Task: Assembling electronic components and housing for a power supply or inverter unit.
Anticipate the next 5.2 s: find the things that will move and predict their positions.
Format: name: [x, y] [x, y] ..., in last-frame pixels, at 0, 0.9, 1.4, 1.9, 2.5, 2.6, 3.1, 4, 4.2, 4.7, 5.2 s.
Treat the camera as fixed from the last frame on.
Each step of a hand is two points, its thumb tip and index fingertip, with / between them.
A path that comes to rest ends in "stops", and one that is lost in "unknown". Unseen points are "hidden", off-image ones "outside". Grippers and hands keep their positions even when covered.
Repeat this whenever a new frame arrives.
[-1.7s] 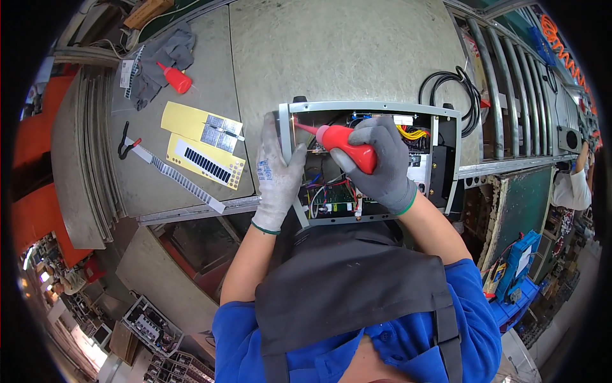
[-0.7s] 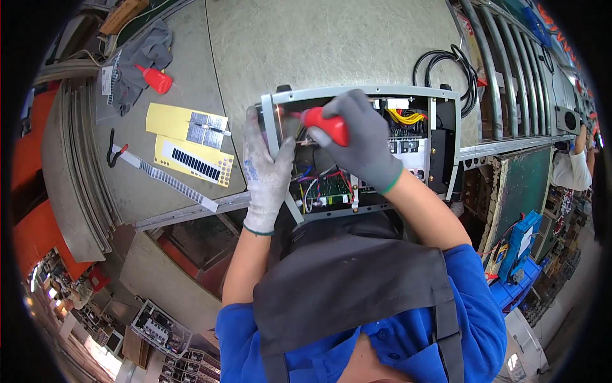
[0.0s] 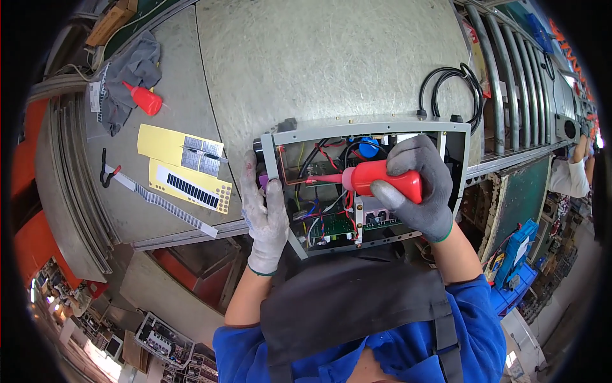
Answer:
red glue squeeze bottle: [377, 179] [331, 175] [326, 172] [470, 177] [447, 179] [438, 191] [458, 182] [467, 172] [461, 195] [358, 265] [349, 266]
open metal inverter chassis with circuit boards: [363, 186] [364, 185] [365, 186] [379, 185] [374, 183] [374, 184] [375, 178] [371, 186] stops
left hand: [271, 182]/[249, 155] [281, 185]/[256, 158] [278, 183]/[254, 159] [295, 173]/[267, 141] [377, 154]/[373, 105] [379, 152]/[373, 105] [371, 142]/[363, 107] [255, 141]/[225, 115] [229, 191]/[213, 168] [249, 216]/[238, 197] [252, 220]/[240, 202]
right hand: [375, 188]/[394, 173] [323, 184]/[330, 171] [318, 175]/[325, 163] [482, 174]/[488, 169] [439, 177]/[459, 177] [428, 188]/[448, 191] [456, 181]/[473, 181] [478, 172]/[485, 169] [473, 195]/[478, 186] [354, 270]/[368, 267] [343, 275]/[355, 273]

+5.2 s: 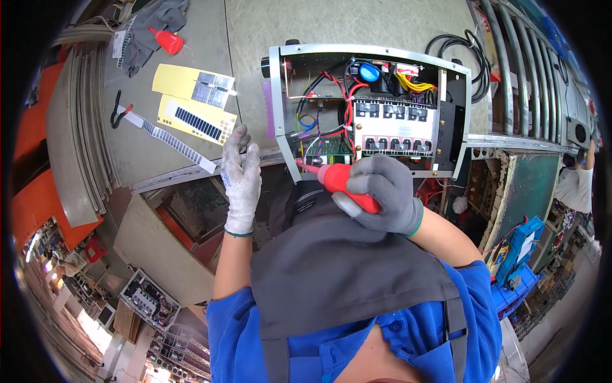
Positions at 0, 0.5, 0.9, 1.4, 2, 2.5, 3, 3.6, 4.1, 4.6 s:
red glue squeeze bottle: [344, 182] [393, 175] [387, 178] [382, 190] [398, 187] [394, 202] [477, 182] [482, 155] [496, 14] [524, 44]
open metal inverter chassis with circuit boards: [368, 113] [368, 113] [368, 113] [368, 113] [368, 113] [368, 113] [368, 113] [384, 95] outside [393, 1]
left hand: [252, 147]/[242, 129] [283, 159]/[281, 123] [316, 170]/[323, 137] [313, 161]/[312, 150] [331, 164]/[332, 143] [335, 159]/[331, 144] [286, 142]/[278, 110] [231, 103]/[267, 87] outside [436, 62]/outside
right hand: [338, 197]/[351, 186] [392, 182]/[409, 172] [376, 184]/[397, 179] [376, 191]/[397, 189] [396, 191]/[414, 190] [390, 203]/[409, 202] [491, 184]/[479, 171] [493, 147]/[479, 139] [513, 22]/[496, 14] [521, 48]/[534, 50]

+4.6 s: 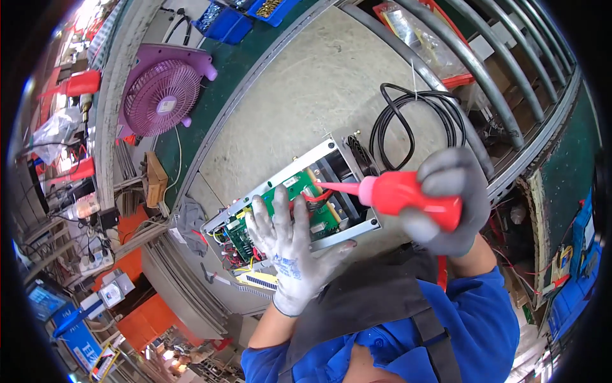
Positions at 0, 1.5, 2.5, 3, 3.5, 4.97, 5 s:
red glue squeeze bottle: [404, 194] [372, 254] [271, 278] [240, 288] [227, 252] [250, 234] [255, 229]
left hand: [347, 247]/[300, 196] [343, 222]/[309, 187] [268, 262]/[258, 252] [279, 258]/[262, 253] [274, 257]/[261, 252] [243, 261]/[230, 250] [239, 258]/[226, 247]
right hand: [401, 208]/[429, 181] [361, 249]/[385, 255] [279, 285]/[270, 285] [249, 305]/[242, 307] [224, 254]/[220, 248] [236, 225]/[245, 211] [240, 214]/[251, 202]

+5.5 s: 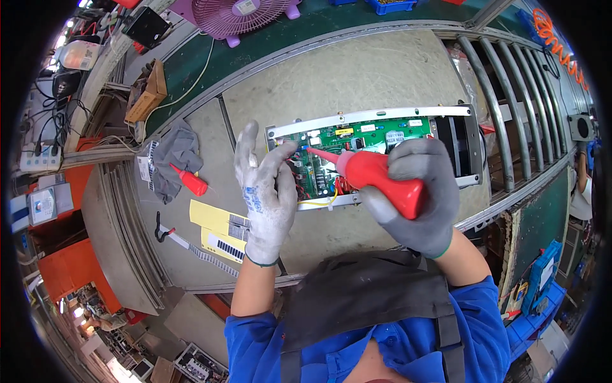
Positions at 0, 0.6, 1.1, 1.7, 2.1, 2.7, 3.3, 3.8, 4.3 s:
red glue squeeze bottle: [375, 175] [335, 190] [338, 190] [324, 175] [350, 191] [352, 197] [473, 184] [399, 129] [373, 124]
open metal inverter chassis with circuit boards: [371, 155] [371, 155] [371, 155] [371, 155] [371, 155] [378, 150] [376, 143] [388, 107] [387, 106]
left hand: [284, 166]/[289, 152] [280, 165]/[287, 151] [283, 167]/[290, 152] [286, 166]/[297, 157] [287, 164]/[297, 156] [283, 166]/[298, 154] [288, 160]/[301, 150] [306, 58]/[308, 56] [309, 61]/[309, 52]
right hand: [369, 193]/[396, 172] [325, 206]/[339, 195] [327, 197]/[344, 188] [305, 175]/[317, 157] [332, 187]/[348, 175] [336, 195]/[355, 177] [504, 170]/[487, 155] [390, 146]/[423, 128] [367, 137]/[386, 122]

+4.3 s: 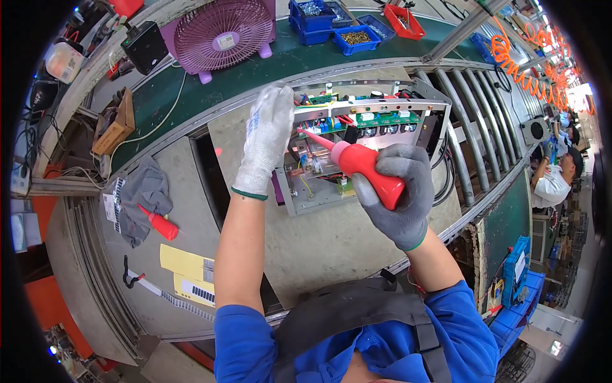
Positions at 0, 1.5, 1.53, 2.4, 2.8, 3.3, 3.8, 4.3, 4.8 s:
red glue squeeze bottle: [364, 167] [385, 174] [384, 177] [361, 179] [407, 208] [473, 229] [470, 241] [469, 183] [464, 164]
open metal inverter chassis with circuit boards: [359, 146] [356, 141] [356, 140] [353, 142] [359, 153] [368, 190] [368, 190] [368, 190] [367, 175]
left hand: [292, 104]/[291, 95] [284, 94]/[286, 88] [284, 94]/[286, 87] [270, 89]/[283, 96] [268, 133]/[281, 130] [296, 240]/[281, 230] [289, 198]/[278, 200] [301, 208]/[289, 208] [289, 156]/[291, 131]
right hand: [356, 178]/[378, 165] [378, 178]/[400, 170] [378, 180]/[399, 172] [352, 181]/[370, 171] [422, 202]/[417, 191] [484, 231]/[472, 216] [479, 243]/[470, 231] [485, 189]/[469, 178] [480, 168]/[465, 153]

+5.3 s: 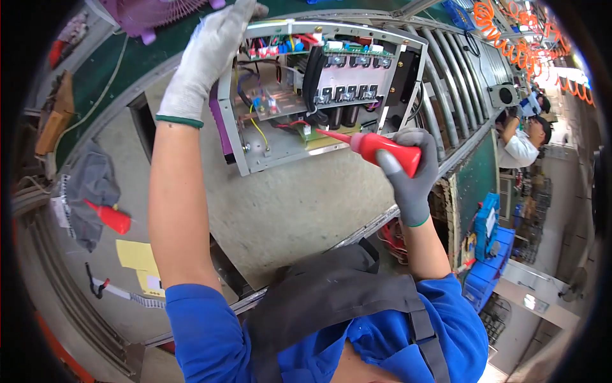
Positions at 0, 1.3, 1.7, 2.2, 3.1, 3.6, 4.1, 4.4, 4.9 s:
red glue squeeze bottle: [382, 150] [337, 154] [304, 154] [320, 161] [376, 150] [433, 210] [334, 285] [143, 266] [99, 229]
open metal inverter chassis with circuit boards: [320, 91] [319, 93] [320, 77] [324, 77] [324, 86] [350, 136] [337, 136] stops
left hand: outside/[258, 16] outside/[260, 13] [259, 5]/[272, 1] outside/[271, 7] [263, 8]/[259, 7] [256, 157]/[268, 126] [337, 264]/[313, 243] [150, 239]/[149, 236] [94, 207]/[81, 217]
right hand: [384, 153]/[401, 142] [337, 153]/[343, 145] [312, 151]/[310, 142] [324, 158]/[325, 151] [384, 138]/[400, 132] [429, 176]/[407, 178] [328, 236]/[302, 250] [300, 258]/[292, 260] [421, 197]/[411, 201]

